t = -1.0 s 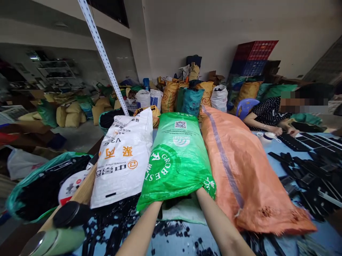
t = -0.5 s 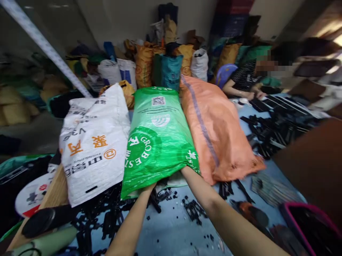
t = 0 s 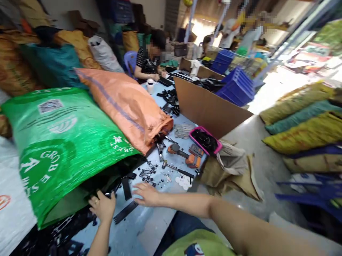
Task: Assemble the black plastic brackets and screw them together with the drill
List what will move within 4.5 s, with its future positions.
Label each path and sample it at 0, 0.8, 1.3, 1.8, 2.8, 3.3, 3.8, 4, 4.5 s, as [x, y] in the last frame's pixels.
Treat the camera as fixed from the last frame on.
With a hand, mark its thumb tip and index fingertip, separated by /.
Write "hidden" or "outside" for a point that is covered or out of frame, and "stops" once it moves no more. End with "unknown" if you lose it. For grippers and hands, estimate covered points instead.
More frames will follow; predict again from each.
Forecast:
tan woven sack: [239, 182] hidden hidden [275, 182] outside hidden hidden outside [153, 228]
left hand: [113, 191]/[98, 190] [191, 236]/[184, 222] unknown

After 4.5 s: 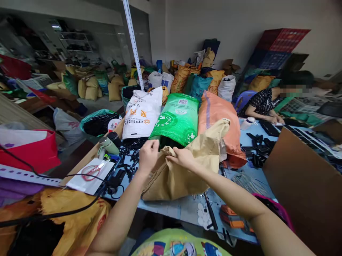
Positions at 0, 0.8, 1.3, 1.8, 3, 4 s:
tan woven sack: [191, 169] [176, 163] [193, 140] [196, 142] [191, 119] [213, 119]
left hand: [157, 147]/[158, 149] [147, 176]/[146, 181] [171, 110]/[166, 118] [191, 103]/[184, 109] unknown
right hand: [167, 159]/[174, 156] [182, 133]/[186, 137] unknown

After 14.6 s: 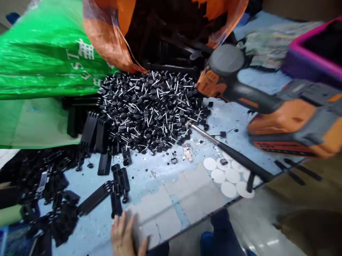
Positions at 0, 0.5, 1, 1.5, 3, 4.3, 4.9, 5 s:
flat black plastic bracket plate: [95, 198] [95, 198] [95, 198] [95, 198] [127, 202] outside outside [105, 237]

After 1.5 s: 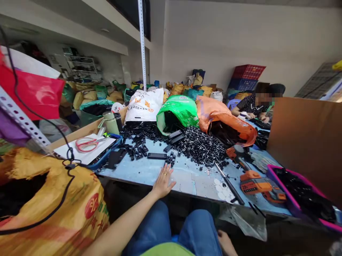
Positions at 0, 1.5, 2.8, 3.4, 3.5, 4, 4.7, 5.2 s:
flat black plastic bracket plate: [157, 156] [175, 165] [183, 161] [178, 160] [176, 161] [182, 173] [179, 171] [174, 172]
short black ball-end link: hidden [129, 153] [179, 154] [174, 155] [173, 156] [178, 175] [176, 165] [176, 165]
long black plastic bracket arm: hidden hidden hidden hidden hidden hidden [190, 165] [192, 188]
left hand: [175, 182]/[175, 170] [138, 156]/[134, 155] [178, 164]/[179, 158] [174, 160]/[176, 156] [173, 164]/[172, 160] [176, 173]/[183, 170] [179, 156]/[179, 157] [187, 172]/[186, 167]
right hand: [216, 220]/[216, 224] [173, 162]/[173, 159] [183, 164]/[180, 156] [177, 164]/[178, 155] [178, 162]/[176, 155] [215, 137]/[218, 137] [191, 165]/[191, 165] [195, 185]/[196, 184]

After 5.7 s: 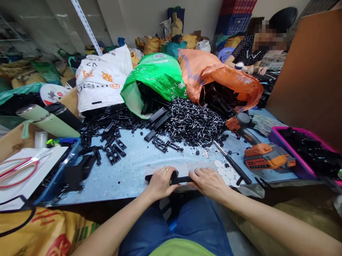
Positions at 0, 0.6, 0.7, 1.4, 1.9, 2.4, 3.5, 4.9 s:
flat black plastic bracket plate: [159, 177] [167, 171] [167, 171] [167, 170] [166, 170] [168, 171] [160, 176] [173, 202]
long black plastic bracket arm: [186, 179] [190, 174] [190, 174] [185, 174] [183, 175] [183, 176] [197, 175] [188, 200]
left hand: [180, 185]/[176, 171] [147, 132]/[147, 131] [143, 130]/[144, 130] [154, 165]/[153, 170] [152, 164]/[153, 170] [155, 167]/[154, 164] [160, 180]/[158, 186] [160, 218]/[173, 183]
right hand: [189, 183]/[193, 178] [195, 163]/[195, 158] [196, 155]/[197, 152] [182, 164]/[181, 164] [180, 170]/[179, 171] [183, 173]/[177, 169] [157, 176]/[150, 170] [173, 176]/[163, 174]

